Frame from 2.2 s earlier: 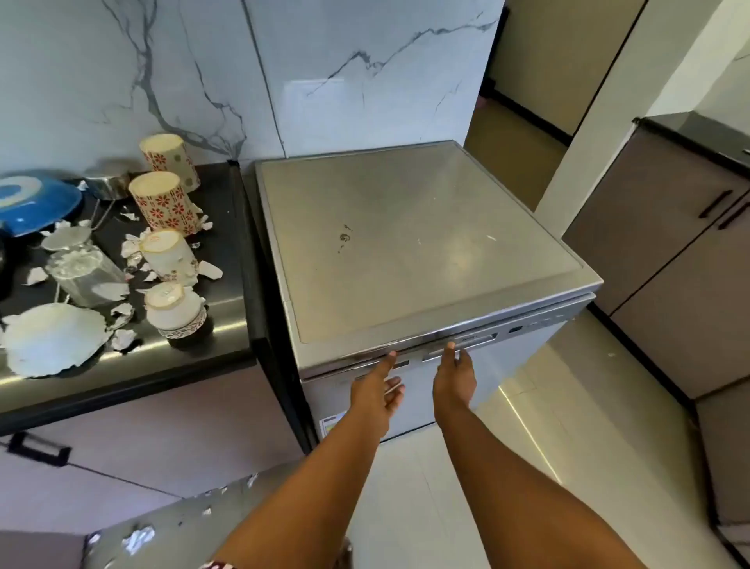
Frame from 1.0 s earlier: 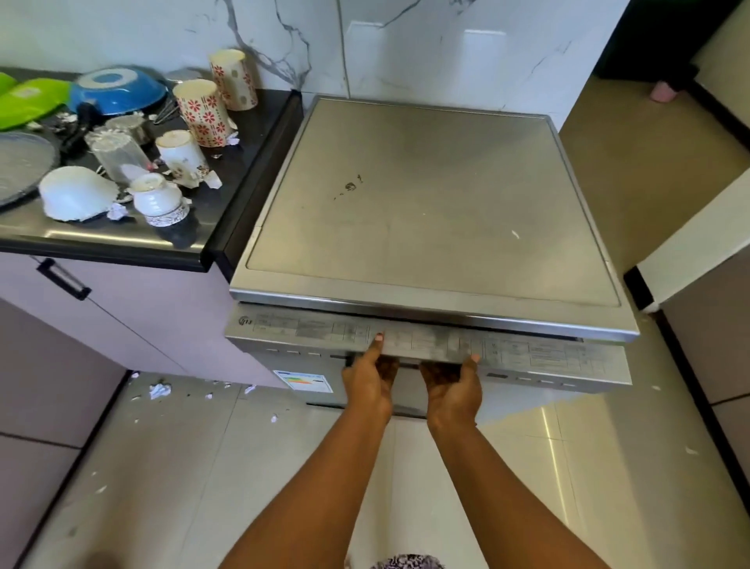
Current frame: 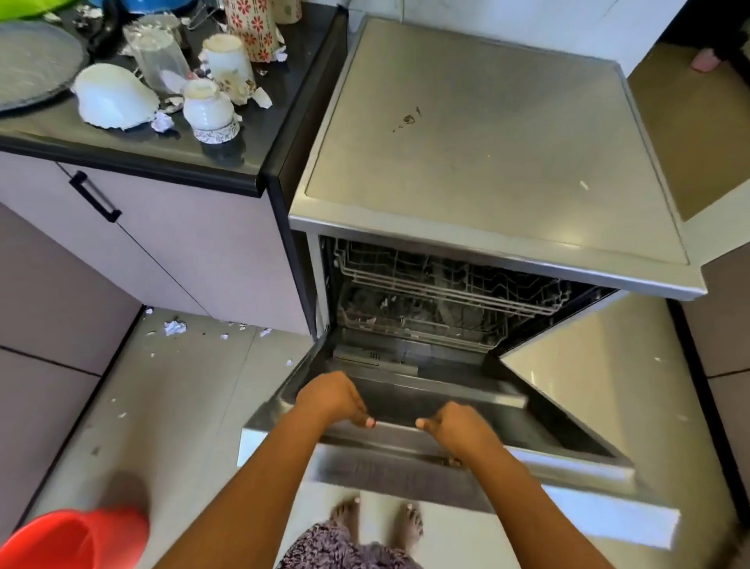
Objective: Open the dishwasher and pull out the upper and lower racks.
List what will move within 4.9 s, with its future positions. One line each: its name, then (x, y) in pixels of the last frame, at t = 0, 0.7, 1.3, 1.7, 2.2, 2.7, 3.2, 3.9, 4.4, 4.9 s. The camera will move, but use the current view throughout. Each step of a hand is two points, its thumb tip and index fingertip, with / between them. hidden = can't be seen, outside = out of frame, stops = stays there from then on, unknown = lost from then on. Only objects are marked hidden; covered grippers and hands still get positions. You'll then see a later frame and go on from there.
stainless steel dishwasher door: (439, 422) (418, 449) (404, 447) (397, 460) (392, 450) stops
wire dish rack with plate tines: (422, 319) (422, 319) (422, 319) (422, 319) (422, 319) (422, 319) (422, 319) (422, 319) (411, 305) (403, 339)
left hand: (372, 424)/(363, 414) (322, 492)/(310, 431) (288, 490)/(308, 418) (284, 514)/(309, 437) (299, 485)/(313, 446) (296, 476)/(304, 445) (325, 422)/(327, 392) (365, 341)/(369, 311) (359, 357)/(365, 331) (342, 423)/(353, 392)
right hand: (416, 420)/(440, 441) (367, 500)/(404, 502) (381, 505)/(420, 528) (373, 540)/(399, 563) (359, 541)/(389, 552) (353, 536)/(384, 547) (344, 450)/(370, 463) (412, 339)/(427, 320) (412, 344)/(421, 328) (403, 410)/(415, 394)

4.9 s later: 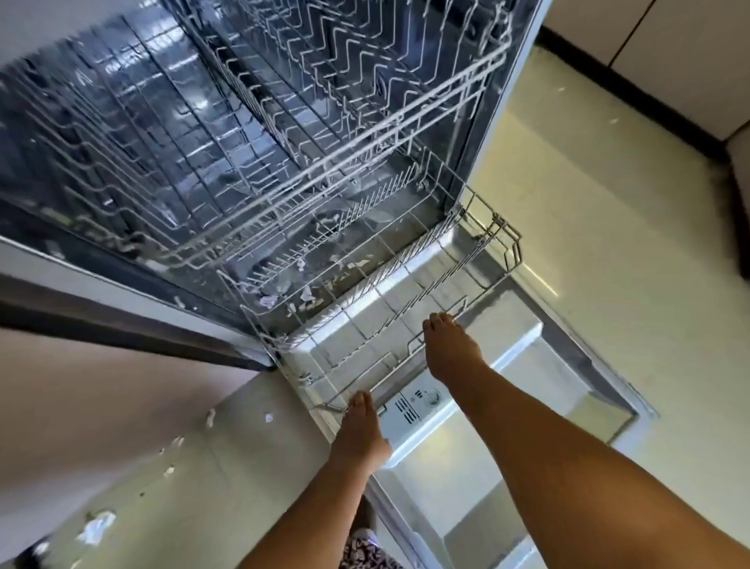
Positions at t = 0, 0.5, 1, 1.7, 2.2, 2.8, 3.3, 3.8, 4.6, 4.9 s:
wire dish rack with plate tines: (357, 276) (425, 346) (448, 368) (448, 391) stops
wire cup rack with spray arm: (252, 111) (252, 111) (252, 111) (252, 111) (329, 150) (343, 179) (388, 232) (438, 285) (477, 336) (464, 326)
left hand: (388, 433)/(365, 387) (481, 564)/(454, 505) (458, 512)/(444, 476) (282, 257)/(216, 203) (239, 231)/(233, 239) (303, 372)/(325, 349) (372, 466)/(395, 427) outside/(476, 545) outside outside
right hand: (438, 348)/(431, 318) (537, 470)/(528, 425) (571, 510)/(561, 465) (368, 242)/(340, 153) (300, 197)/(313, 171) (403, 293)/(418, 289) (475, 381)/(492, 364) (582, 505)/(584, 480) outside outside

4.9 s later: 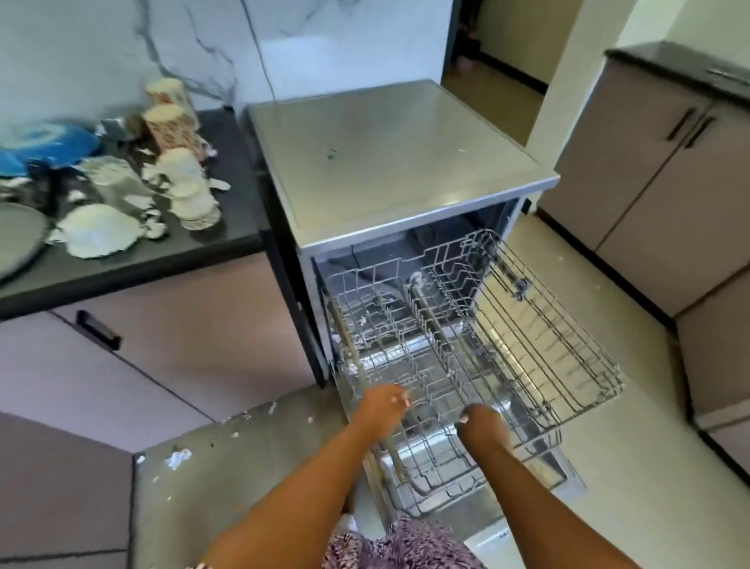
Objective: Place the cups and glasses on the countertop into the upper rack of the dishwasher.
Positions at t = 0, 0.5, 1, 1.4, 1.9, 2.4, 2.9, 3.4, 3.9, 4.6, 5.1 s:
white cup with dark patterned rim: (195, 205) (195, 205) (195, 205) (198, 208) (205, 205) (328, 232) (428, 288) (472, 365) (465, 388) (459, 380) (454, 382)
left hand: (405, 400)/(409, 401) (264, 312)/(276, 314) (147, 236)/(146, 234) (163, 222)/(166, 194) (193, 224)/(193, 184) (304, 251)/(315, 210) (409, 301)/(421, 278) (443, 363)/(464, 350) (439, 390)/(458, 377) (431, 384)/(453, 376) (416, 320)/(425, 318)
right hand: (462, 422)/(463, 419) (356, 324)/(355, 333) (205, 235)/(208, 240) (168, 215)/(204, 192) (176, 208)/(207, 188) (295, 233)/(337, 217) (401, 285)/(443, 281) (452, 362)/(489, 359) (451, 392)/(481, 386) (466, 401)/(480, 382) (436, 321)/(456, 310)

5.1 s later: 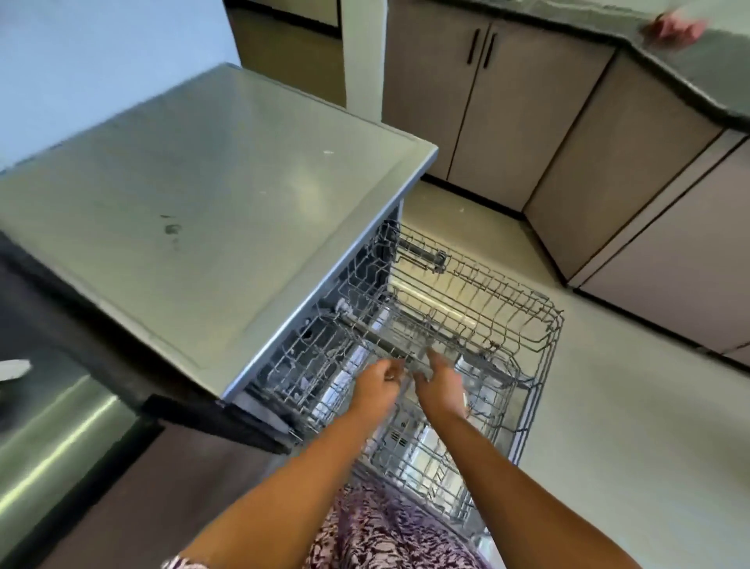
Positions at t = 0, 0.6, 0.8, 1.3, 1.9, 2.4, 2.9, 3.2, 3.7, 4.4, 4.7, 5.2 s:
white cup with yellowish base ring: outside outside outside outside (49, 313) (261, 310) (395, 329) (414, 350) (408, 361) (409, 360) (406, 367) (406, 371)
left hand: (397, 377)/(401, 366) (76, 361)/(88, 335) outside outside (34, 351)/(1, 307) (250, 337)/(233, 293) (394, 352)/(373, 312) (415, 366)/(402, 344) (412, 381)/(405, 360) (401, 372)/(396, 350) (406, 378)/(393, 360) (403, 388)/(388, 371)
right hand: (419, 369)/(428, 342) (169, 326)/(163, 297) (41, 363)/(46, 329) outside (30, 354)/(49, 299) (230, 328)/(275, 306) (388, 341)/(405, 326) (421, 354)/(427, 341) (423, 361)/(418, 349) (426, 360)/(417, 350) (421, 373)/(415, 360) (422, 371)/(420, 359)

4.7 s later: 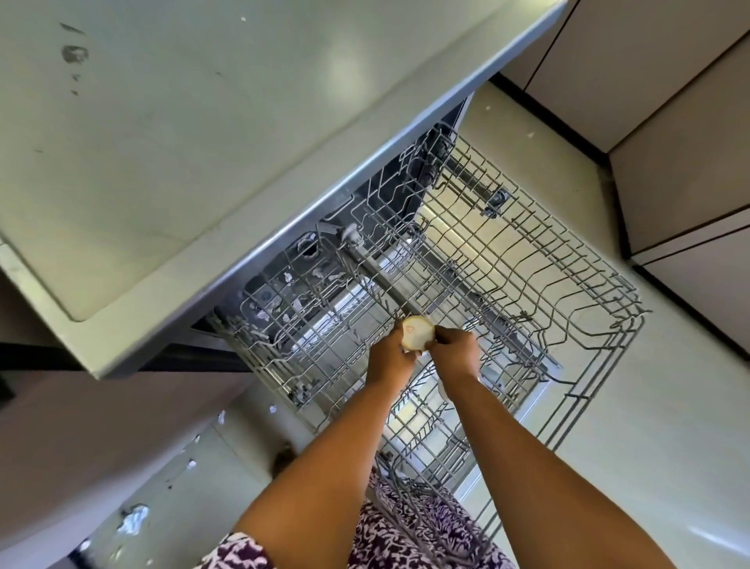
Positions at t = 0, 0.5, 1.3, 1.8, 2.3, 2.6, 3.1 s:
left hand: (413, 350)/(402, 321) (405, 360)/(392, 333) (77, 304)/(104, 275) outside outside outside outside
right hand: (434, 349)/(430, 330) (436, 347)/(436, 330) (178, 246)/(177, 217) outside outside outside outside

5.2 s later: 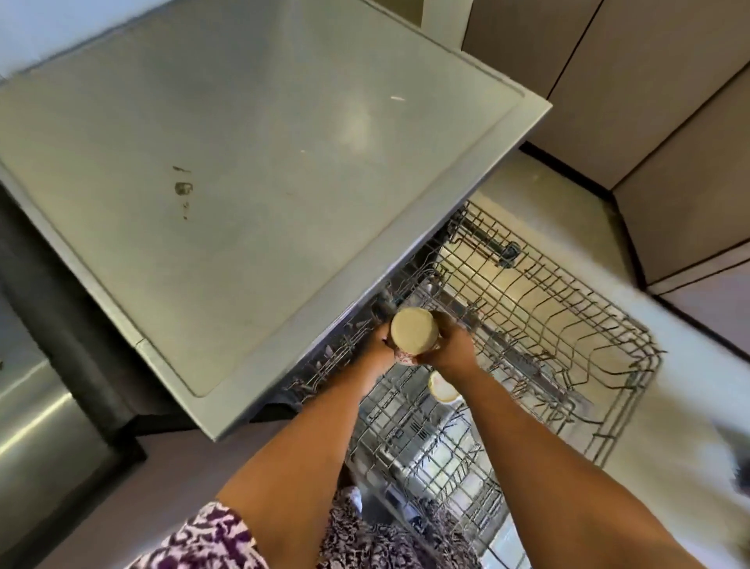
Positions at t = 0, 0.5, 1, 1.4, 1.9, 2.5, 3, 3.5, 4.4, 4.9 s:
cream mug with red flowers: (414, 334) (405, 344) (400, 349) hidden hidden hidden hidden (389, 354) stops
clear faceted drinking glass: outside outside outside outside outside outside outside outside outside (256, 376)
left hand: (397, 354)/(400, 324) (392, 377)/(396, 346) (401, 366)/(403, 352) (384, 358)/(391, 337) (39, 408)/(47, 385) outside outside outside outside (258, 472)/(239, 368)
right hand: (411, 364)/(429, 315) (414, 360)/(420, 326) (397, 373)/(419, 324) (403, 333)/(402, 319) (196, 314)/(165, 299) outside outside outside outside (256, 465)/(267, 354)

